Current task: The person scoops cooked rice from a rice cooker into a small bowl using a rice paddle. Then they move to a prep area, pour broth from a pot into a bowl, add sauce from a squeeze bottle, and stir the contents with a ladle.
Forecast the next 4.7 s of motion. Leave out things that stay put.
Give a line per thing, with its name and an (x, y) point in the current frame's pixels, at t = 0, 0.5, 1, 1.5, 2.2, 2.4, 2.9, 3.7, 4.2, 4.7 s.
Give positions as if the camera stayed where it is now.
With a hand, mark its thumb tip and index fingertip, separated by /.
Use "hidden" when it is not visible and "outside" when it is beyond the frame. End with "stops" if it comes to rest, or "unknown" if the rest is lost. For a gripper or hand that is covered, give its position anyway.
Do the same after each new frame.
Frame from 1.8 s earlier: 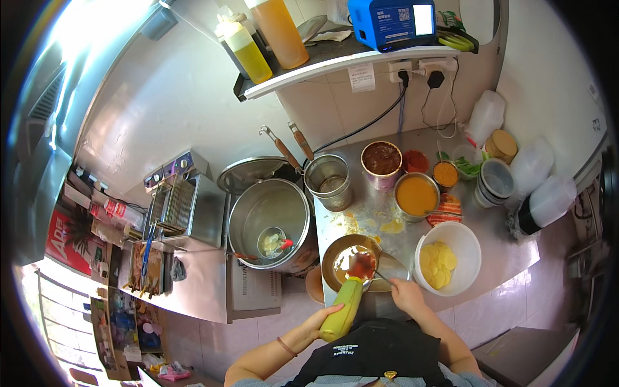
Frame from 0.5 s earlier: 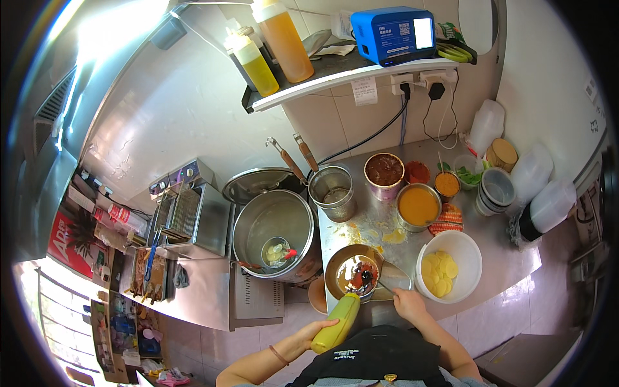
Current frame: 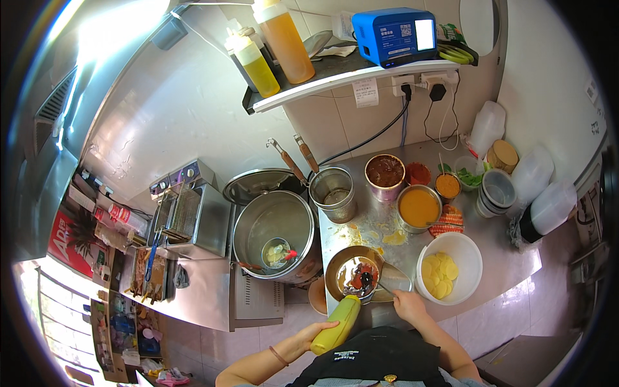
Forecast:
large yellow squeeze bottle: (336, 321) (335, 317) (308, 20) (323, 30) stops
small clear squeeze bottle of yellow oil: (255, 67) (255, 67) (255, 67) (251, 60) (332, 319) (329, 319) (324, 309) (232, 76) (236, 72) (251, 65)
clear plastic takeaway bowl: (562, 199) (562, 199) (562, 199) (562, 199) (562, 199) (562, 199) (562, 199) (561, 201) (566, 196) (564, 241)
right hand: (396, 300)/(394, 293) (395, 299)/(394, 293) (393, 299)/(392, 292) (391, 301)/(391, 293) (397, 297)/(397, 291) (392, 297)/(391, 293) (384, 310)/(385, 300) (559, 191)/(571, 176) (578, 177)/(586, 161) (581, 242)/(578, 227)

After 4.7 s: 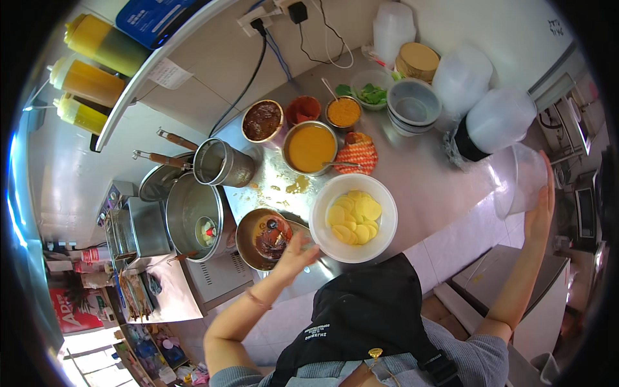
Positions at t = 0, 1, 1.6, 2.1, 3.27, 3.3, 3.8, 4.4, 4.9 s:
small metal ladle: (296, 256) (296, 256) (296, 243) (278, 231) (277, 242) (274, 232) (285, 241) (295, 259) (295, 259)
clear plastic takeaway bowl: (519, 180) (370, 235) stops
left hand: (315, 248)/(310, 235) (292, 306)/(286, 301) (251, 318)/(247, 314) (261, 317)/(259, 313) (270, 327)/(270, 325) (270, 327)/(270, 325) (270, 327)/(270, 327) (314, 310)/(311, 309) (343, 312)/(341, 305)
right hand: (549, 185)/(543, 156) (400, 232)/(400, 225) (307, 246)/(313, 243) (297, 239)/(301, 238) (291, 241)/(296, 241) (291, 236)/(296, 236) (301, 243)/(306, 244) (377, 282)/(381, 281) (390, 312)/(392, 313)

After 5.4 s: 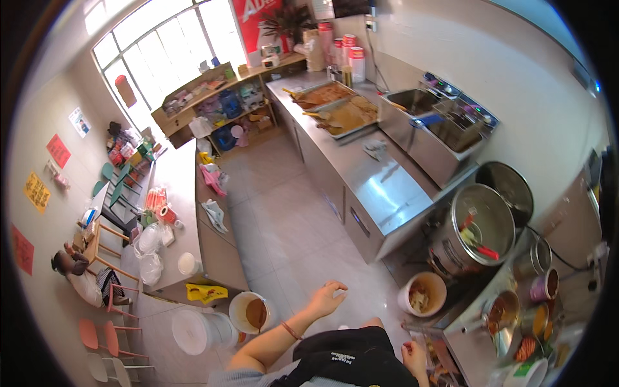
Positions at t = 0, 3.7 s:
left hand: (345, 295)/(346, 289) (222, 101)/(220, 100)

